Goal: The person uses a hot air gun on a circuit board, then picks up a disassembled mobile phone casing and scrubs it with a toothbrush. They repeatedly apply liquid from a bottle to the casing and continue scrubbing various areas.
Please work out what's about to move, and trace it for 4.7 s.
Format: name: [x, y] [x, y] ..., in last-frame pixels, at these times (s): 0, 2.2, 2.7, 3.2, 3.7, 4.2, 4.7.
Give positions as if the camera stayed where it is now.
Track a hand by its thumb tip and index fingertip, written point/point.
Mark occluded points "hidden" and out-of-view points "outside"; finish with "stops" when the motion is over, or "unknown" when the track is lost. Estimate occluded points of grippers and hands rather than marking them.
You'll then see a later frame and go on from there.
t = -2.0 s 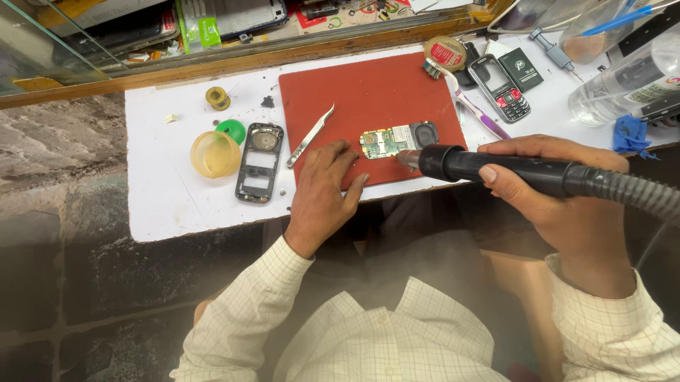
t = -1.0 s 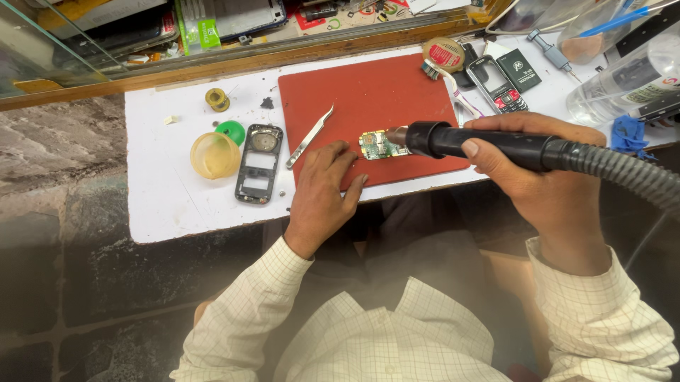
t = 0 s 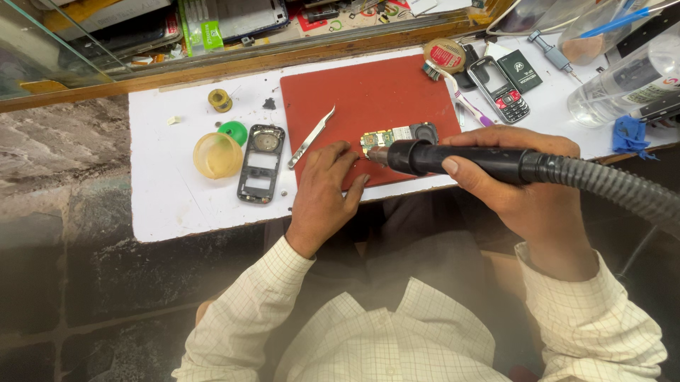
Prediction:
black hot air gun: [462, 160] outside hidden hidden hidden hidden hidden
green phone circuit board: [398, 136] [398, 136] [398, 136] [398, 136] [401, 146] [397, 136] [390, 79]
left hand: [363, 179]/[355, 154] [357, 179]/[349, 157] [360, 175]/[350, 153] [367, 178]/[356, 155] [365, 178]/[354, 155] [327, 177]/[316, 160] [314, 150]/[303, 127]
right hand: [449, 163]/[450, 143] outside unknown

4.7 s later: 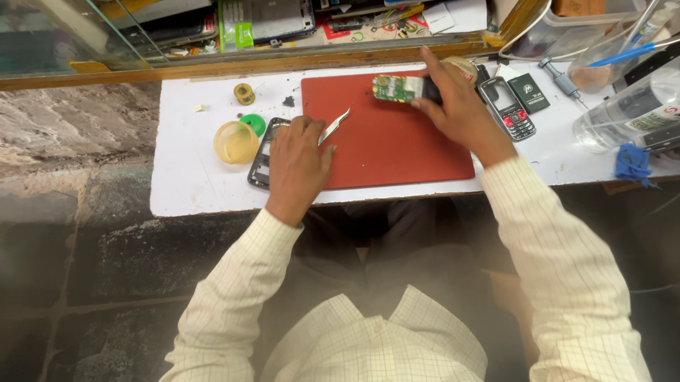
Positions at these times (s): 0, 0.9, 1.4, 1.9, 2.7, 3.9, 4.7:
curved metal tweezers: [329, 129] [422, 131] [490, 92] stops
black phone casing frame: [265, 155] [265, 155] [277, 152] [290, 144] [375, 168] [364, 140] [361, 134]
left hand: [331, 148]/[323, 126] [397, 146]/[387, 130] [295, 173]/[258, 152] [301, 171]/[263, 149] [347, 109]/[393, 112] [335, 88]/[384, 97] [319, 88]/[374, 92]
right hand: [414, 105]/[425, 48] [419, 145]/[420, 129] [500, 108]/[501, 105] [463, 145]/[467, 135] [388, 173]/[383, 159] [451, 97]/[451, 86] [499, 139]/[505, 123]

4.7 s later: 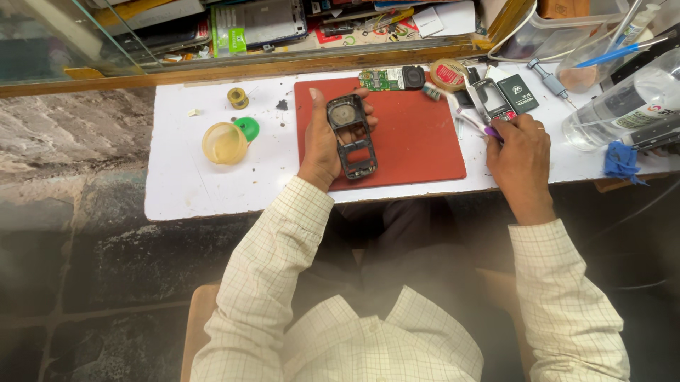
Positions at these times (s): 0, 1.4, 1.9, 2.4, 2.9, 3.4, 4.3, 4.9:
black phone casing frame: [352, 137] [327, 142] [332, 147] stops
purple and white toothbrush: [473, 123] [326, 176] [351, 146] [358, 134] [348, 126] [360, 147] [308, 172] [342, 152]
left hand: [309, 92]/[363, 95] [275, 103]/[331, 99] [289, 103]/[340, 108] [295, 101]/[346, 111] [297, 100]/[347, 111] [301, 102]/[348, 113] [293, 104]/[341, 110] [291, 105]/[338, 107]
right hand: [488, 139]/[493, 123] [365, 204]/[352, 171] [399, 180]/[375, 152] [416, 166]/[387, 143] [411, 143]/[376, 129] [428, 168]/[396, 151] [325, 220]/[323, 184] [393, 191]/[374, 157]

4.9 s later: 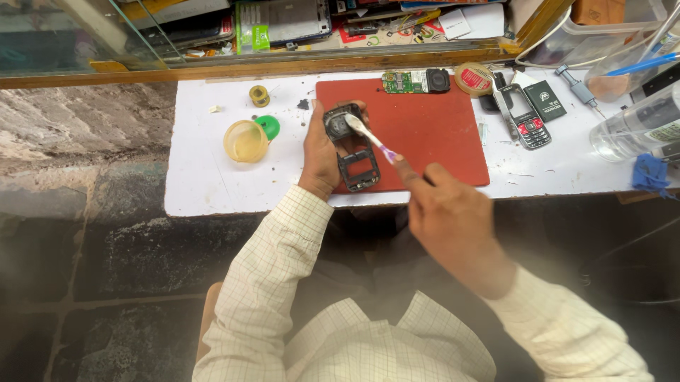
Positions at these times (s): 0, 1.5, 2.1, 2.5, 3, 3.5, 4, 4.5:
purple and white toothbrush: [388, 154] [409, 124] [401, 128] [415, 129] [396, 133] [358, 184] [399, 148] [403, 170]
left hand: [313, 101]/[361, 105] [332, 100]/[380, 119] [335, 101]/[382, 120] [333, 101]/[381, 122] [332, 101]/[377, 116] [317, 103]/[363, 110] stops
right hand: [416, 194]/[399, 159] [443, 136]/[428, 125] [422, 138]/[424, 127] [442, 139]/[441, 128] [416, 147]/[420, 135] [368, 214]/[370, 195] [417, 167]/[417, 155] [418, 192]/[418, 181]

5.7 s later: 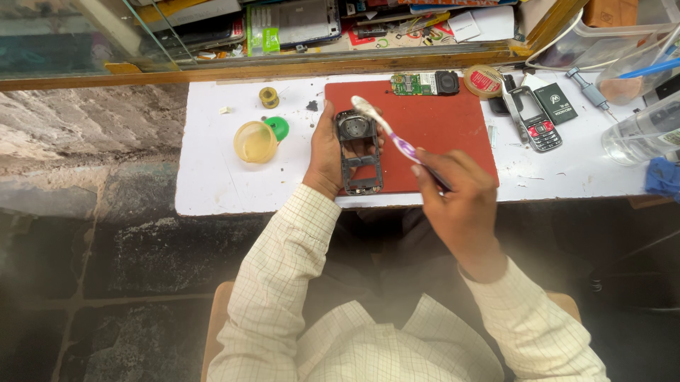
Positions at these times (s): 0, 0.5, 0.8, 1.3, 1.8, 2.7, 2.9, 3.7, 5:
black phone casing frame: [359, 152] [359, 151] [359, 150] [353, 148] [150, 148] [247, 166] [340, 142] [362, 132] [355, 129]
purple and white toothbrush: [401, 143] [377, 175] [384, 159] [379, 189] [398, 235] [411, 207] [389, 188] [383, 164] [381, 205]
left hand: [325, 100]/[378, 111] [321, 102]/[372, 112] [323, 100]/[373, 112] [312, 99]/[361, 111] [175, 155]/[142, 124] [167, 148]/[239, 142] [281, 94]/[341, 100] [326, 101]/[375, 102] [316, 100]/[365, 100]
right hand: [416, 167]/[419, 149] [394, 197]/[394, 183] [398, 182]/[400, 168] [398, 214]/[397, 197] [423, 255]/[413, 240] [429, 233]/[425, 214] [409, 215]/[410, 198] [394, 185]/[394, 167] [391, 231]/[391, 214]

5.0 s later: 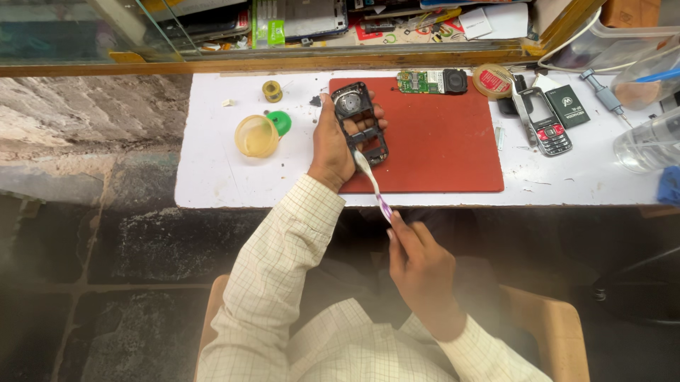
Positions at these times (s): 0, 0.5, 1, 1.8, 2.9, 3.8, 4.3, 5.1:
purple and white toothbrush: [382, 204] [419, 193] [402, 193] [407, 186] [420, 195] [400, 170] [400, 188] [386, 141]
left hand: [321, 95]/[371, 96] [314, 96]/[365, 94] [311, 95]/[362, 94] [310, 97]/[361, 93] [312, 97]/[362, 91] [310, 97]/[358, 90] [313, 96]/[362, 90] [324, 96]/[373, 93]
right hand: [391, 230]/[392, 213] [425, 220]/[428, 203] [405, 225]/[406, 207] [405, 223]/[406, 205] [424, 222]/[428, 206] [399, 204]/[397, 190] [411, 213]/[410, 195] [405, 171]/[399, 153]

